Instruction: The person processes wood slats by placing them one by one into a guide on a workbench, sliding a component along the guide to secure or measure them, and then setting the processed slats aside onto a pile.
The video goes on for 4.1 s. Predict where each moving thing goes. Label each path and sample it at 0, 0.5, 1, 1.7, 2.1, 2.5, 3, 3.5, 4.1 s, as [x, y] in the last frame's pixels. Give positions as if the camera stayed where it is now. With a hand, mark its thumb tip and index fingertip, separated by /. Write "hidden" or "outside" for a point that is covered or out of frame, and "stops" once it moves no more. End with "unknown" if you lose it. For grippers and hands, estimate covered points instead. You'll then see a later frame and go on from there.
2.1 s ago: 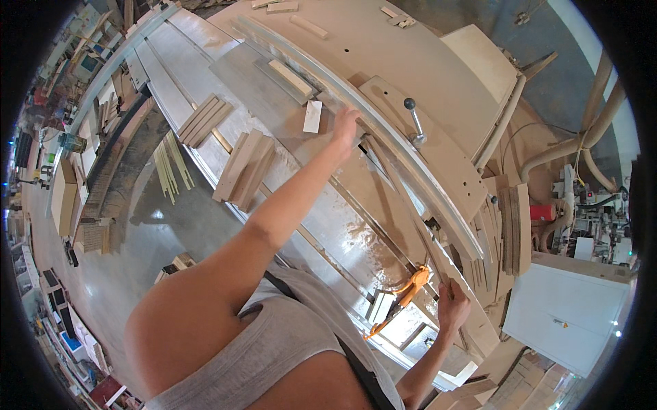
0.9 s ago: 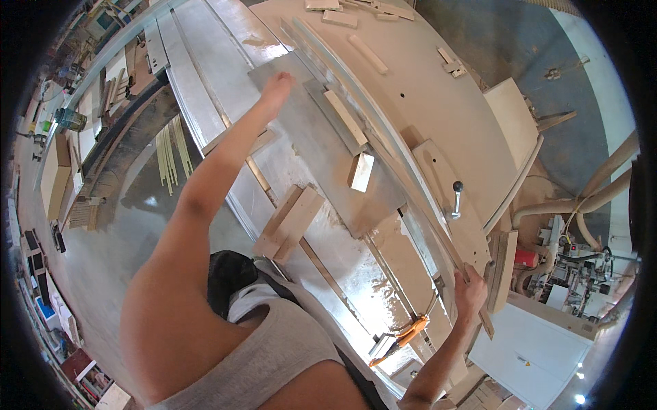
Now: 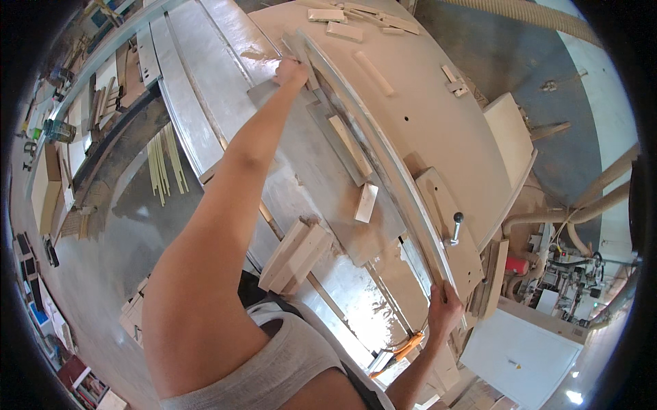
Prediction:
long wooden push stick: [416, 215] [428, 297] [418, 326] [425, 298] [425, 278] [422, 244] [399, 182] [402, 206] [418, 252]
short wood slat: [295, 61] [398, 199] [392, 211] [387, 193] [380, 179] [355, 135] [295, 73] [295, 62] [238, 121]
left hand: [307, 65]/[297, 63] [386, 188]/[395, 189] [389, 219]/[393, 206] [396, 203]/[392, 187] [391, 196]/[391, 178] [306, 114]/[303, 96] [299, 77]/[291, 75] [305, 68]/[294, 67] [222, 129]/[232, 120]
right hand: [436, 287]/[444, 281] [416, 351]/[416, 357] [409, 371]/[410, 373] [431, 343]/[438, 338] [438, 325]/[445, 319] [444, 304]/[450, 297] [435, 241]/[441, 233] [425, 277]/[433, 272] [419, 321]/[421, 318]

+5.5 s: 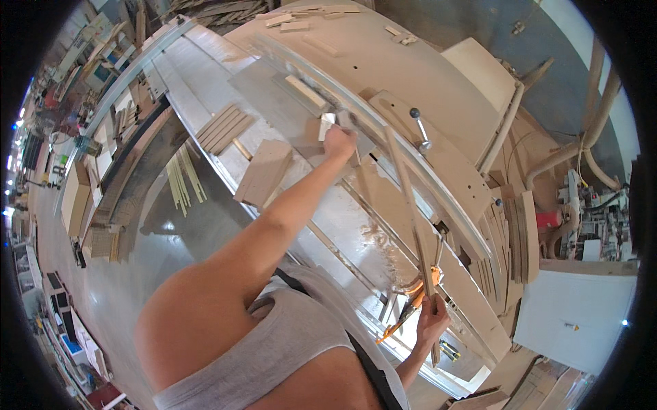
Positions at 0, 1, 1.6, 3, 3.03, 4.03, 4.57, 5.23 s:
long wooden push stick: [419, 238] [421, 211] [408, 169] [423, 203] [423, 206] [427, 250] stops
short wood slat: [351, 147] [344, 121] [325, 97] [358, 118] [359, 126] [364, 139] [362, 131] [359, 128]
left hand: [355, 134]/[342, 131] [353, 125]/[353, 117] [289, 85]/[292, 80] [341, 108]/[347, 110] [345, 116]/[351, 118] [371, 134]/[362, 130] [368, 125]/[359, 123] [363, 127]/[362, 127]
right hand: [429, 298]/[431, 302] [451, 265]/[458, 259] [442, 219]/[449, 212] [429, 270]/[430, 281] [429, 273]/[430, 284] [437, 308]/[440, 313] stops

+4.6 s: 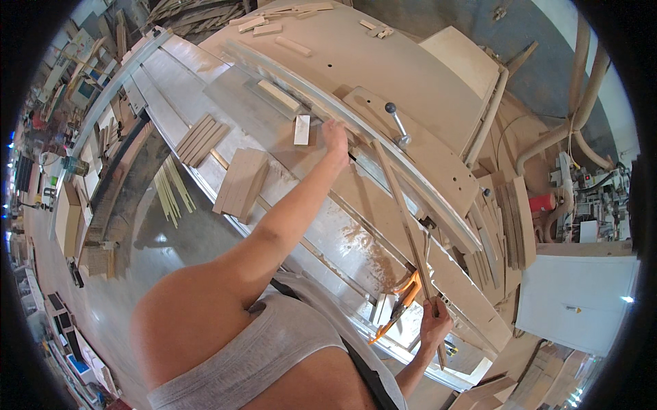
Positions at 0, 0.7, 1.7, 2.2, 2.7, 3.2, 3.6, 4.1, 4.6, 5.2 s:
long wooden push stick: [413, 244] [411, 245] [408, 233] [400, 195] [372, 149] [319, 95] [357, 150] [361, 171] [361, 191] [388, 229]
short wood slat: [339, 129] [336, 127] [327, 125] [321, 120] [281, 88] [233, 62] [233, 61] [197, 116] [190, 126] [186, 129]
left hand: [343, 123]/[335, 121] [339, 125]/[339, 125] [336, 123]/[331, 120] [334, 124]/[335, 120] [260, 85]/[264, 83] [242, 72]/[236, 76] [237, 62]/[234, 66] [192, 124]/[196, 121] [196, 129]/[195, 127] [234, 163]/[228, 161]
right hand: [429, 303]/[431, 304] [428, 302]/[431, 305] [433, 293]/[440, 289] [431, 246]/[437, 239] [409, 192]/[417, 184] [356, 118]/[365, 113] [390, 204]/[396, 199] [388, 235]/[393, 235] [393, 257]/[398, 259] [407, 293]/[409, 301]

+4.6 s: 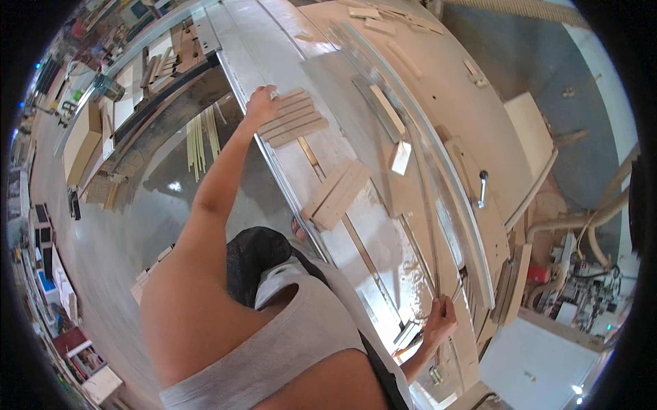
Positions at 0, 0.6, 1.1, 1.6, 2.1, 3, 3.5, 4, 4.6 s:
long wooden push stick: [432, 236] [440, 275] [441, 289] [442, 288] [446, 270] [455, 208] [433, 147] [442, 196] [445, 280]
short wood slat: hidden [328, 154] [415, 171] [429, 179] [415, 151] [395, 113] [338, 52] [342, 46] [422, 161]
left hand: [281, 102]/[280, 98] [334, 168]/[324, 161] [416, 173]/[411, 158] [437, 180]/[434, 169] [426, 161]/[424, 149] [369, 103]/[365, 93] [347, 59]/[334, 58] [349, 53]/[339, 51] [418, 174]/[425, 177]
right hand: [440, 302]/[442, 304] [435, 331]/[433, 337] [438, 339]/[437, 345] [440, 340]/[442, 340] [452, 324]/[458, 321] [473, 264]/[480, 258] [460, 192]/[467, 189] [462, 264]/[470, 261] [434, 338]/[434, 341]

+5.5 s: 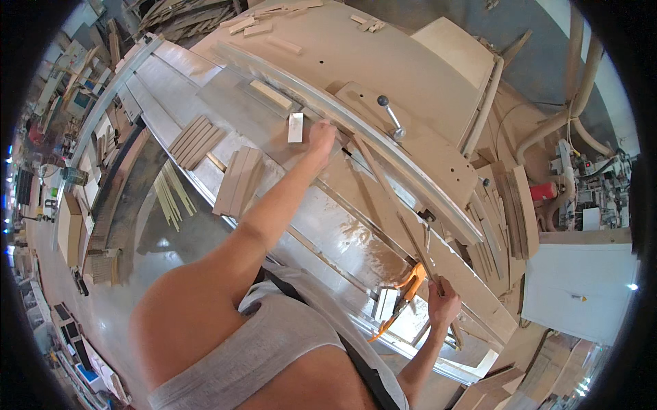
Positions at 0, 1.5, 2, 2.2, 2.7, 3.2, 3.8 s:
long wooden push stick: [404, 225] [366, 140] [317, 98] [346, 123] [360, 164] [359, 173] [374, 205]
short wood slat: [322, 124] [271, 86] [228, 65] [233, 66] [201, 87] [197, 126] [181, 132]
left hand: [333, 127]/[332, 125] [244, 92]/[244, 90] [237, 70]/[228, 74] [239, 67]/[231, 71] [193, 91]/[198, 90] [190, 131]/[195, 127] [239, 168]/[231, 161]
right hand: [433, 283]/[441, 278] [408, 181]/[415, 173] [358, 125]/[367, 119] [379, 165]/[389, 161] [392, 229]/[399, 227] [390, 246]/[399, 238] [399, 271]/[406, 269]

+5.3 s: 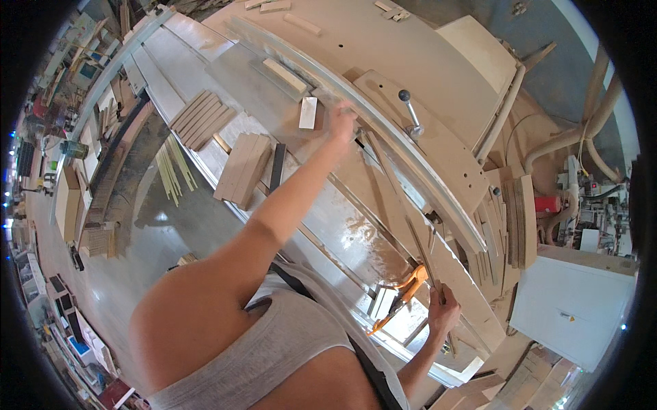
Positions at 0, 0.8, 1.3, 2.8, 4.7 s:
long wooden push stick: [411, 225] [397, 171] [373, 117] [404, 241] [392, 161]
short wood slat: [346, 116] [314, 93] [287, 68] [340, 119] [309, 87]
left hand: [353, 117]/[350, 105] [288, 91]/[289, 80] [251, 62]/[246, 59] [342, 124]/[350, 117] [280, 82]/[284, 75]
right hand: [435, 290]/[442, 286] [435, 228]/[442, 221] [414, 161]/[422, 154] [412, 310]/[414, 316] [429, 215]/[437, 212]

